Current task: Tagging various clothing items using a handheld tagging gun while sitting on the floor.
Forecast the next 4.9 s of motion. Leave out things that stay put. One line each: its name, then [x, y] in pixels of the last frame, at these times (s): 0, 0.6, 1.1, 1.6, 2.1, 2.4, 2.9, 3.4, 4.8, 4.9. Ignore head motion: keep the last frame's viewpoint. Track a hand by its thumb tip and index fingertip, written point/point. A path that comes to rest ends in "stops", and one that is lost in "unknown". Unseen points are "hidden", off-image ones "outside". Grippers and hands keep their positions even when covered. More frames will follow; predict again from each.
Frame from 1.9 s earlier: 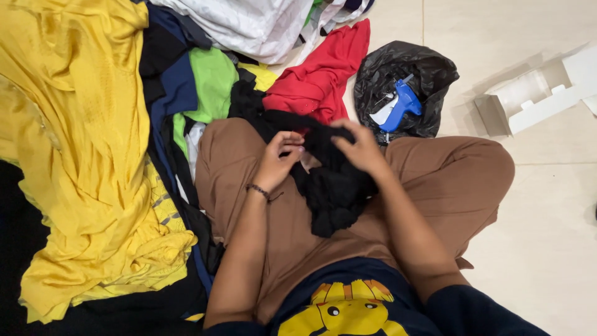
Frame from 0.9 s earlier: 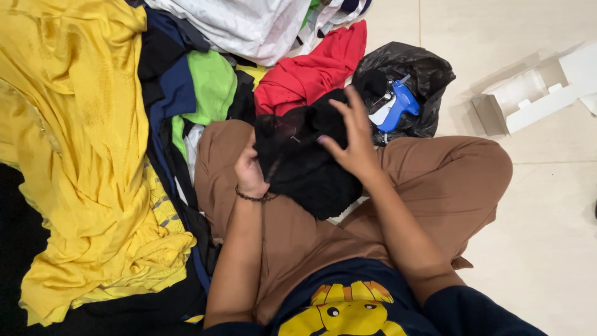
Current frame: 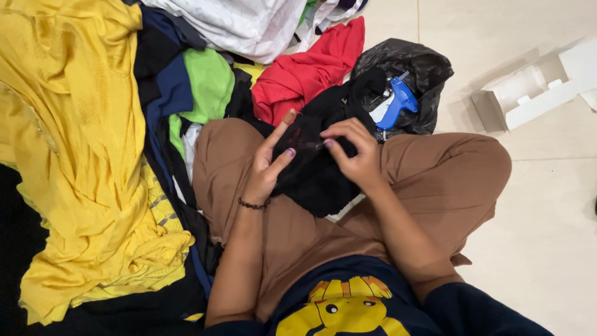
black sheer garment: [317, 157] [318, 159] [321, 155] [324, 154] [325, 153] [325, 153] [328, 152] [320, 171] [323, 147] [323, 149]
left hand: [297, 149]/[292, 114] [303, 150]/[295, 116] [290, 145]/[302, 134] [287, 155]/[295, 138] [268, 157]/[271, 151] [270, 153]/[280, 151] [278, 148]/[291, 146] [288, 153]/[301, 152] [281, 134]/[277, 127] [281, 135]/[278, 128]
right hand: [325, 137]/[322, 134] [327, 144]/[326, 144] [344, 163]/[347, 149] [383, 114]/[383, 121] [386, 108]/[394, 104] [388, 106]/[395, 103] [367, 112]/[370, 107] [302, 152]/[301, 150] [340, 196]/[355, 193] [341, 192]/[348, 191]

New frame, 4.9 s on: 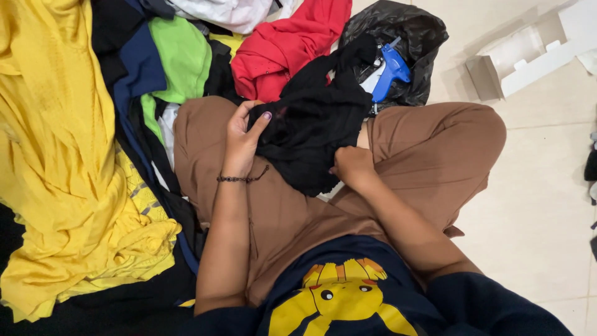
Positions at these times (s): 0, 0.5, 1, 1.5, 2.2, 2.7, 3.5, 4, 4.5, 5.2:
black sheer garment: [312, 126] [318, 118] [326, 116] [337, 115] [339, 122] stops
left hand: [267, 113]/[264, 106] [285, 124]/[280, 110] [302, 143]/[304, 123] [311, 143]/[311, 122] [330, 73]/[327, 66] [334, 79]/[332, 72] stops
right hand: [334, 171]/[342, 169] [347, 162]/[348, 165] [343, 161]/[346, 163] [373, 156]/[379, 156] [381, 74]/[380, 70] [387, 68]/[386, 65] [378, 60]/[394, 42] [368, 66]/[375, 42] [371, 65]/[375, 45] [374, 63]/[383, 41]

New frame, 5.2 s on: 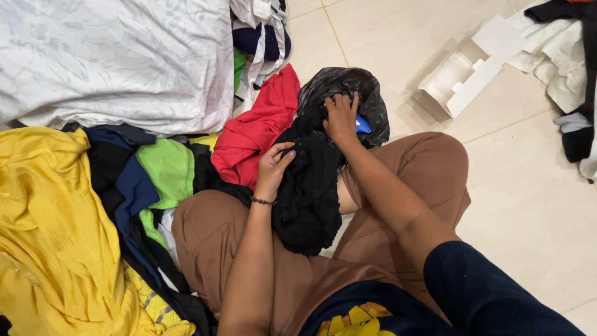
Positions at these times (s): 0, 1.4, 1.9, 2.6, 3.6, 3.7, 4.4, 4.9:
blue tagging gun: [362, 124] [362, 124] [362, 124] [362, 124] [362, 124] [362, 124] [348, 121] [330, 129]
black-and-white striped tag: hidden [324, 111] [333, 114] [304, 146] [293, 164] [293, 162] [287, 160] [285, 161]
left hand: [293, 152]/[291, 145] [293, 153]/[292, 145] [287, 149]/[290, 145] [276, 151]/[276, 135] [286, 157]/[275, 139] [283, 155]/[272, 140] [278, 154]/[267, 141] [276, 151]/[261, 138]
right hand: [327, 121]/[327, 102] [324, 118]/[323, 101] [335, 101]/[335, 102] [320, 150]/[316, 131] [300, 166]/[301, 158] [303, 162]/[304, 155] [342, 131]/[367, 112] [322, 139]/[332, 110]

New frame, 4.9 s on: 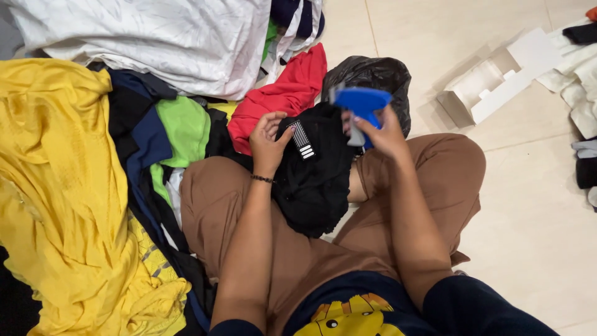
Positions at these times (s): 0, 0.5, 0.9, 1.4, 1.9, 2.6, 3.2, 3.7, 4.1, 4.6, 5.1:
black sheer garment: [314, 170] [313, 178] [312, 176] [311, 178] [312, 181] [311, 183] [311, 183] [309, 181] [309, 176] [308, 169] [311, 166]
blue tagging gun: [362, 108] [331, 125] [334, 125] [328, 130] [326, 130] [326, 136] [326, 136] [324, 134] [329, 130] [354, 114] [374, 97]
black-and-white striped tag: [302, 140] [302, 141] [302, 137] [303, 142] [301, 140] [300, 147] [302, 148] [305, 147] [301, 132] [290, 128] [289, 139]
left hand: [295, 128]/[283, 113] [296, 126]/[285, 112] [283, 121]/[277, 108] [283, 120]/[278, 111] [292, 124]/[291, 117] [298, 134]/[293, 131] [300, 135]/[294, 132] [294, 129]/[292, 124] [282, 126]/[284, 123] [260, 119]/[259, 116] [275, 121]/[265, 109]
right hand: [343, 124]/[358, 97] [322, 139]/[327, 120] [326, 135]/[328, 116] [323, 138]/[320, 123] [325, 129]/[317, 131] [318, 131]/[317, 145] [323, 133]/[319, 145] [315, 131]/[313, 142] [317, 127]/[317, 141] [350, 111]/[343, 117] [375, 104]/[397, 96]

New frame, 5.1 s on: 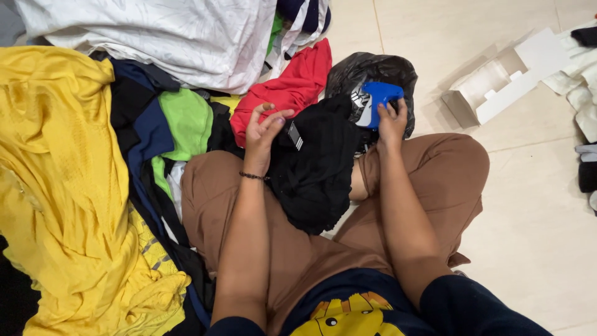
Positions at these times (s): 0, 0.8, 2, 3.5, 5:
black-and-white striped tag: [294, 136] [258, 140] [271, 129] [275, 126] hidden
left hand: [281, 118]/[271, 106] [241, 129]/[251, 115] [247, 125]/[249, 127] [260, 127]/[262, 124] [296, 131]/[301, 127]
right hand: [380, 104]/[402, 97] [349, 118]/[351, 108] [367, 123]/[367, 92] [350, 113]/[356, 124] [338, 127]/[327, 124]

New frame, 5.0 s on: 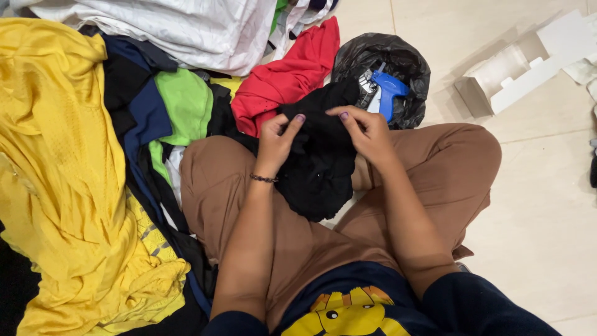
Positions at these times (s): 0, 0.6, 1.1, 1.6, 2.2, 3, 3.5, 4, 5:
black-and-white striped tag: hidden hidden hidden hidden [281, 115] [306, 130] [312, 129] [269, 134] hidden
left hand: [300, 119]/[306, 115] [284, 116]/[291, 105] [296, 122]/[285, 91] [300, 125]/[291, 96] [252, 135]/[244, 98] [285, 119]/[289, 111] [297, 132]/[296, 106] [263, 129]/[259, 112] [274, 157]/[270, 126]
right hand: [345, 115]/[333, 113] [353, 136]/[363, 149] [357, 109]/[354, 105] [357, 116]/[354, 118] [375, 129]/[378, 124] [313, 139]/[311, 124] [316, 127]/[313, 125] [359, 123]/[358, 87] [354, 101]/[339, 89]

